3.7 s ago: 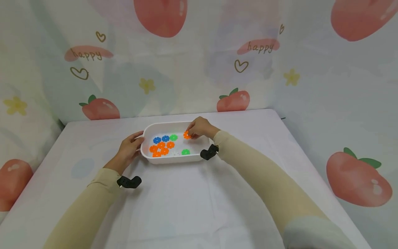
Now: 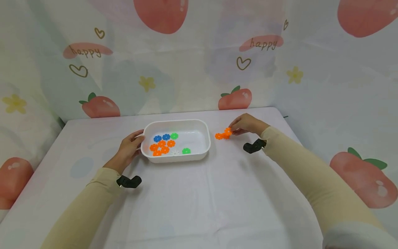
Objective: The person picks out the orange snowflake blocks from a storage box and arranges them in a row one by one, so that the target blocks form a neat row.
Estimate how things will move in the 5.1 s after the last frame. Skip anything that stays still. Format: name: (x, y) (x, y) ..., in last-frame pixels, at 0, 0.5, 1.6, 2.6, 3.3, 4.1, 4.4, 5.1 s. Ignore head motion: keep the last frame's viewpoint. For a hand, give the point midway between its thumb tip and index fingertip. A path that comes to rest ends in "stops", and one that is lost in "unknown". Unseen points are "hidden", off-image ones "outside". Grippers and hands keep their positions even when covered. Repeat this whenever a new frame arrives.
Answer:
right hand: (236, 129) (237, 130) (240, 132) (236, 126) (214, 124) (194, 129) (189, 132) (181, 137)

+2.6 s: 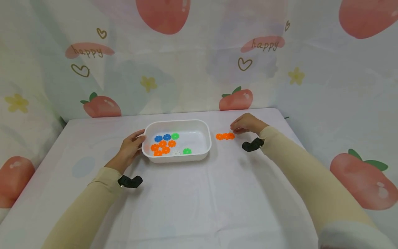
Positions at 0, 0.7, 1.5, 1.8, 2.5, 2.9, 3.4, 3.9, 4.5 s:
right hand: (237, 127) (215, 124) (195, 129) (190, 132) (182, 137) (182, 138) (181, 140) stops

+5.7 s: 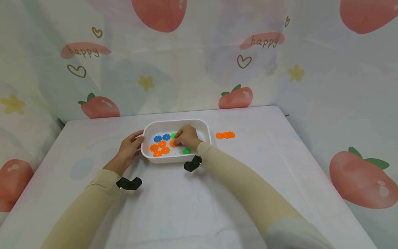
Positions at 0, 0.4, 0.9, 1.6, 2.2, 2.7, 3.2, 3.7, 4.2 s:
orange snowflake block: (173, 143) (179, 142) (184, 141) (185, 138) (191, 134) (196, 133) (202, 131) (207, 130) (217, 128)
right hand: (182, 141) (187, 140) (191, 139) (194, 136) (199, 133) (204, 131) (210, 129) (216, 127) (226, 126)

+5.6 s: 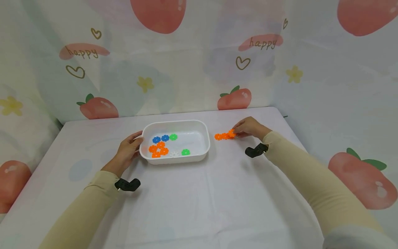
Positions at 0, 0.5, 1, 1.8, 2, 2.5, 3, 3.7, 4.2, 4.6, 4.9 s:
right hand: (240, 130) (241, 132) (241, 133) (236, 126) (229, 122) (203, 122) (185, 131) (175, 142) (172, 146) (172, 147) (171, 150)

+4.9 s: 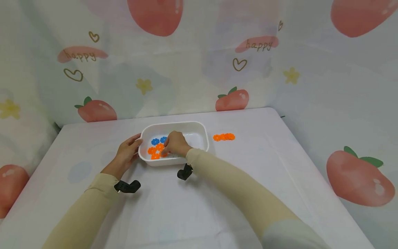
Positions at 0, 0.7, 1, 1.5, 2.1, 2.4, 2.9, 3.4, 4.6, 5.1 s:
orange snowflake block: (164, 153) (163, 152) (163, 152) (165, 150) (174, 145) (179, 142) (183, 141) (190, 139) (210, 136) (215, 138)
right hand: (170, 151) (171, 150) (172, 149) (173, 148) (183, 144) (187, 140) (192, 139) (198, 137) (218, 134) (224, 136)

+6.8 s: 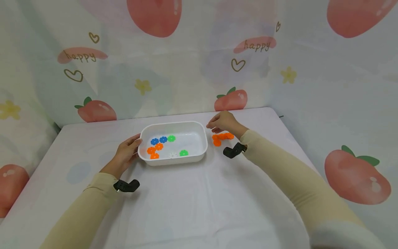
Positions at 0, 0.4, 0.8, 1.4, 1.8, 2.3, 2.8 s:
right hand: (215, 127) (191, 125) (174, 134) (169, 142) (167, 143) stops

